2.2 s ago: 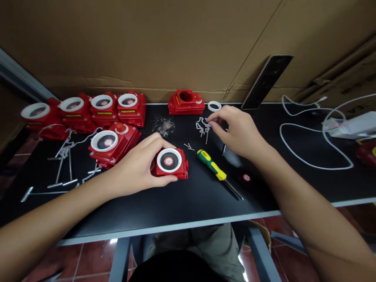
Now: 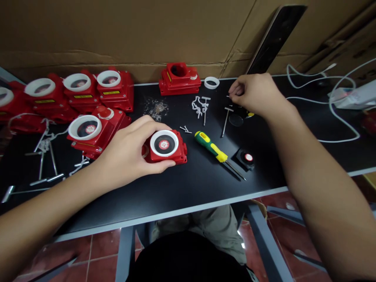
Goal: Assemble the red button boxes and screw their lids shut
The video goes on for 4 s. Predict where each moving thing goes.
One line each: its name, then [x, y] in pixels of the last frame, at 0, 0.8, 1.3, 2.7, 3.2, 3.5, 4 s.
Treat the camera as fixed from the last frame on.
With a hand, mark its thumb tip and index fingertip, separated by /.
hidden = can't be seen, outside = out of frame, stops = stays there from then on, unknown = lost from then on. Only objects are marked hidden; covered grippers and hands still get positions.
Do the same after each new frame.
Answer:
red button box with white ring: [166, 147] [166, 147] [166, 147] [158, 147] stops
green and yellow screwdriver: [217, 152] [217, 152] [217, 152] hidden hidden hidden [198, 87]
small silver screw: [228, 96] [180, 129] [178, 134] [172, 133] stops
left hand: [175, 161]/[170, 138] [174, 160]/[171, 137] [175, 161]/[171, 137] [166, 162]/[160, 139] stops
right hand: [233, 98]/[231, 96] [184, 129]/[176, 129] [180, 134]/[174, 132] unknown

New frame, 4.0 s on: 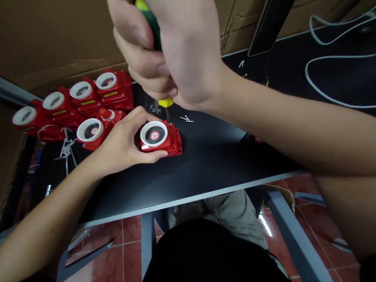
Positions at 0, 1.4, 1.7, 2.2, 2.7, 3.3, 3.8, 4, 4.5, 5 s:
green and yellow screwdriver: [160, 67] hidden [167, 66] hidden hidden [164, 60] hidden hidden hidden hidden
left hand: [170, 153]/[161, 130] [174, 153]/[160, 129] [173, 152]/[159, 130] [172, 153]/[159, 129] [172, 154]/[159, 128] [173, 156]/[160, 130] [174, 156]/[161, 131] [174, 157]/[160, 131] [173, 159]/[160, 132] [173, 162]/[164, 133]

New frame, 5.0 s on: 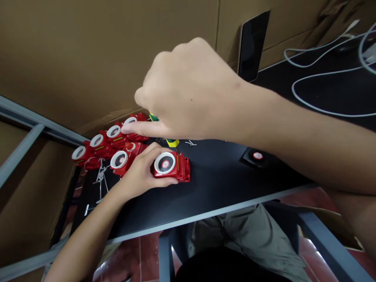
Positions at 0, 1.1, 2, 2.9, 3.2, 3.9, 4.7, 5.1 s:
green and yellow screwdriver: hidden [162, 134] [160, 134] [163, 137] [162, 139] [169, 141] [165, 140] [160, 127]
left hand: [182, 181]/[173, 157] [181, 178]/[172, 154] [178, 187]/[179, 158] [175, 189]/[175, 161] [175, 189]/[176, 160] [175, 190]/[180, 155] [177, 187]/[178, 152] [178, 171]/[170, 149]

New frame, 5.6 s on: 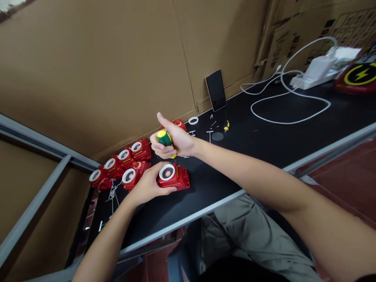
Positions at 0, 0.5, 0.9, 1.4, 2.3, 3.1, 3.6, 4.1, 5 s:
red button box with white ring: [173, 176] [173, 174] [173, 173] [173, 176] [174, 175] [173, 173] [172, 173] [169, 169] [170, 169]
green and yellow screwdriver: [168, 145] [168, 146] [169, 142] [192, 104] [189, 149] [188, 142] [184, 159] [181, 162] [190, 135]
left hand: [177, 189]/[173, 169] [178, 185]/[173, 167] [180, 184]/[173, 167] [179, 187]/[173, 169] [178, 183]/[173, 168] [178, 183]/[171, 168] [178, 181]/[170, 167] [176, 178]/[166, 165] [177, 177]/[167, 165]
right hand: [154, 109]/[164, 147] [132, 127]/[160, 147] [138, 117]/[160, 142] [161, 81]/[187, 100] [184, 157]/[187, 153] [178, 155]/[179, 155] [181, 168]/[185, 166] [177, 169]/[180, 167] [169, 120]/[188, 133]

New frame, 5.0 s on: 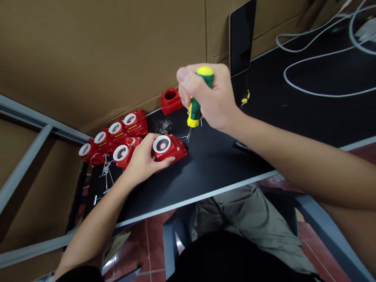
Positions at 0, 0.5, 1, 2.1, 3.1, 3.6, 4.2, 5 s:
green and yellow screwdriver: [197, 104] [188, 110] [186, 115] [174, 125] [154, 132] [164, 124] stops
right hand: [166, 74]/[195, 101] [161, 83]/[188, 107] [155, 95]/[182, 113] [139, 136]/[156, 119] [141, 112]/[134, 116] [136, 125]/[157, 104] [130, 113]/[144, 119] [129, 112]/[144, 116]

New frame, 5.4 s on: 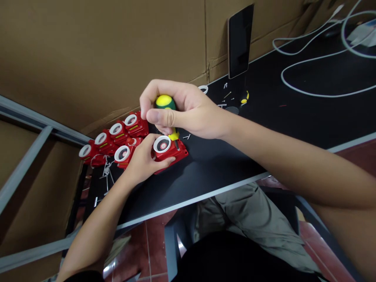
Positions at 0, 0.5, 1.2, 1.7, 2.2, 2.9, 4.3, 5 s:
green and yellow screwdriver: [170, 121] [166, 124] [171, 121] [165, 117] [164, 123] [163, 121] [172, 122] [167, 128]
right hand: [138, 116]/[149, 120] [157, 123]/[145, 123] [143, 133]/[158, 117] [155, 117]/[139, 110] [155, 126]/[151, 122] [144, 132]/[150, 115] [146, 117]/[154, 115] [145, 120]/[153, 125]

